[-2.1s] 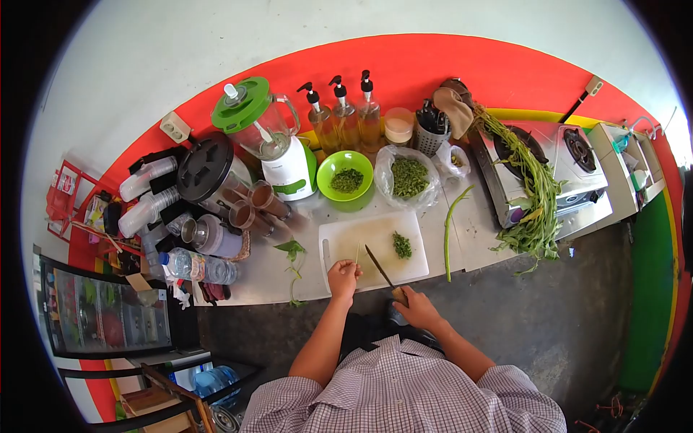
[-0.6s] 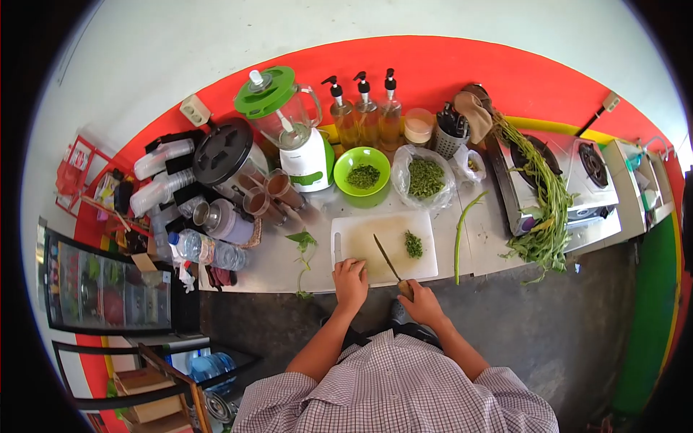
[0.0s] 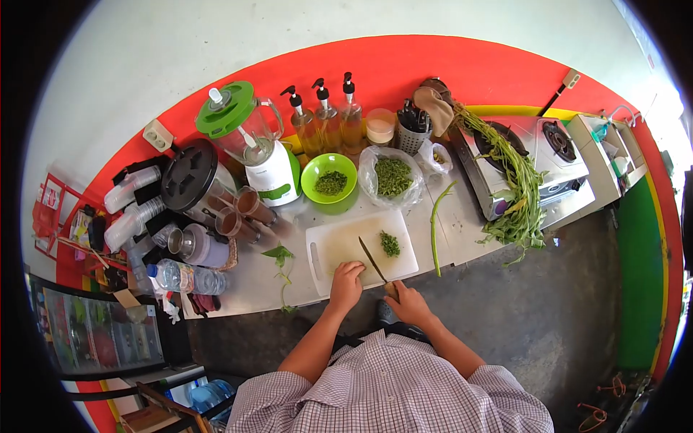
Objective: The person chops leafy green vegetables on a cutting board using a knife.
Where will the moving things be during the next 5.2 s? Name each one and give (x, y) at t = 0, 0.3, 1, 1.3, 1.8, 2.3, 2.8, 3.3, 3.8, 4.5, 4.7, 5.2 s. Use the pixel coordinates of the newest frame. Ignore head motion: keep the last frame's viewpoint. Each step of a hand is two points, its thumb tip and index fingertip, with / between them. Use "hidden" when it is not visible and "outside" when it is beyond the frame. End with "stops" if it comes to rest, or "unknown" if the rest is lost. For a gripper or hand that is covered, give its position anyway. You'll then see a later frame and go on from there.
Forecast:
kitchen knife with wooden handle: (378, 271) (372, 263) (370, 265) (369, 267) (367, 265) (365, 266) (364, 266) (362, 269) (361, 266) stops
left hand: (356, 277)/(364, 268) (361, 271)/(364, 266) (360, 269)/(361, 266) (360, 269)/(361, 265) (357, 269)/(360, 265) (358, 268)/(357, 264) (353, 270)/(356, 266) (353, 270)/(351, 266) stops
right hand: (386, 298)/(394, 283) (380, 292)/(391, 280) (383, 297)/(392, 281) (382, 300)/(389, 285) (385, 297)/(390, 275) (380, 300)/(386, 280) (381, 297)/(387, 275) (379, 304)/(385, 284) (379, 300)/(384, 278) (378, 303)/(382, 280) stops

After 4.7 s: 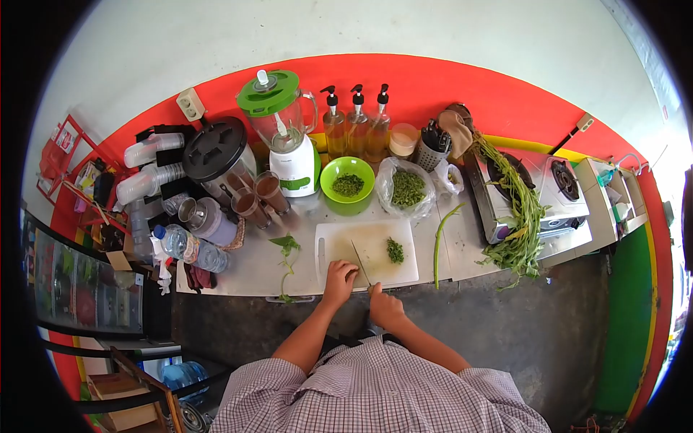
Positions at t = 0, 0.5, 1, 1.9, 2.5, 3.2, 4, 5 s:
kitchen knife with wooden handle: (364, 271) (360, 268) (361, 273) (359, 270) (356, 270) (382, 265) (377, 268) (376, 266)
thin bare green stem: (360, 268) (357, 267) (358, 267) (351, 266) (354, 265) (373, 263) (359, 268) (359, 269)
left hand: (356, 273)/(356, 268) (356, 273)/(355, 269) (353, 272)/(355, 269) (350, 269)/(347, 265) (350, 270)/(348, 267) (370, 269)/(369, 267) (350, 268)/(348, 265) (352, 271)/(347, 259)
right hand: (375, 307)/(383, 285) (372, 303)/(379, 287) (371, 308)/(379, 290) (372, 304)/(379, 283) (369, 304)/(375, 286) (386, 303)/(397, 289) (385, 302)/(393, 282) (387, 301)/(395, 282)

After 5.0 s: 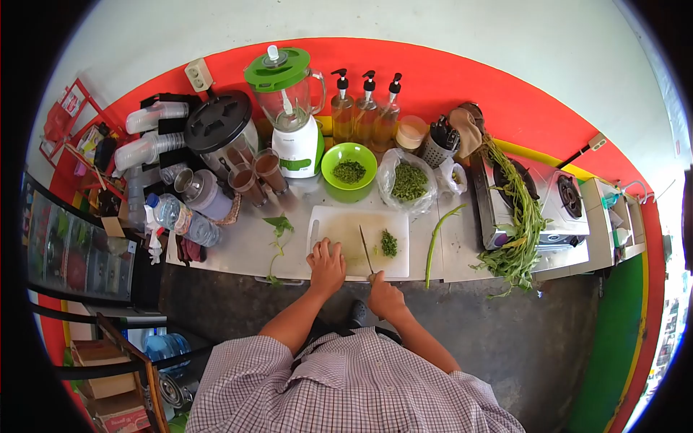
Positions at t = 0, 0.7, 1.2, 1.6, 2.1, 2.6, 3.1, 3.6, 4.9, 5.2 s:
kitchen knife with wooden handle: (368, 258) (365, 260) (365, 261) (366, 264) (362, 261) (362, 264) (358, 264) (358, 264) (353, 260) (351, 260)
left hand: (343, 259)/(339, 246) (345, 264)/(336, 252) (348, 265)/(336, 252) (347, 265)/(335, 251) (350, 265)/(351, 262) stops
right hand: (375, 294)/(385, 276) (374, 295)/(381, 282) (374, 297)/(383, 281) (374, 302)/(384, 281) (370, 299)/(380, 279) (368, 303)/(378, 281) (366, 307)/(376, 284) (365, 304)/(376, 280) (361, 301)/(370, 279) (361, 303)/(370, 282)

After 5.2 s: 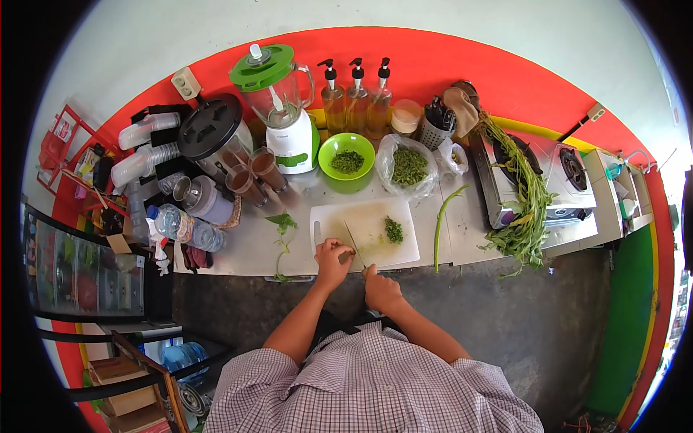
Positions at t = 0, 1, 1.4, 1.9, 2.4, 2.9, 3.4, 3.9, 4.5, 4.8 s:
kitchen knife with wooden handle: (357, 251) (356, 251) (355, 250) (355, 253) (351, 255) (383, 244) (370, 262) (391, 247) (372, 243) (366, 241)
left hand: (352, 258)/(352, 253) (352, 256)/(352, 249) (351, 255)/(350, 250) (349, 254)/(348, 250) (343, 257)/(344, 254) (342, 263)/(348, 253) (342, 257)/(342, 254) (340, 252)/(340, 249) (289, 257)/(279, 253) (294, 254)/(290, 253)
right hand: (371, 293)/(378, 271) (371, 291)/(377, 269) (369, 289)/(375, 268) (367, 292)/(373, 273) (363, 291)/(371, 272) (396, 283)/(399, 267) (393, 291)/(392, 272) (398, 281)/(406, 265) (384, 276)/(387, 257) (380, 271)/(384, 251)

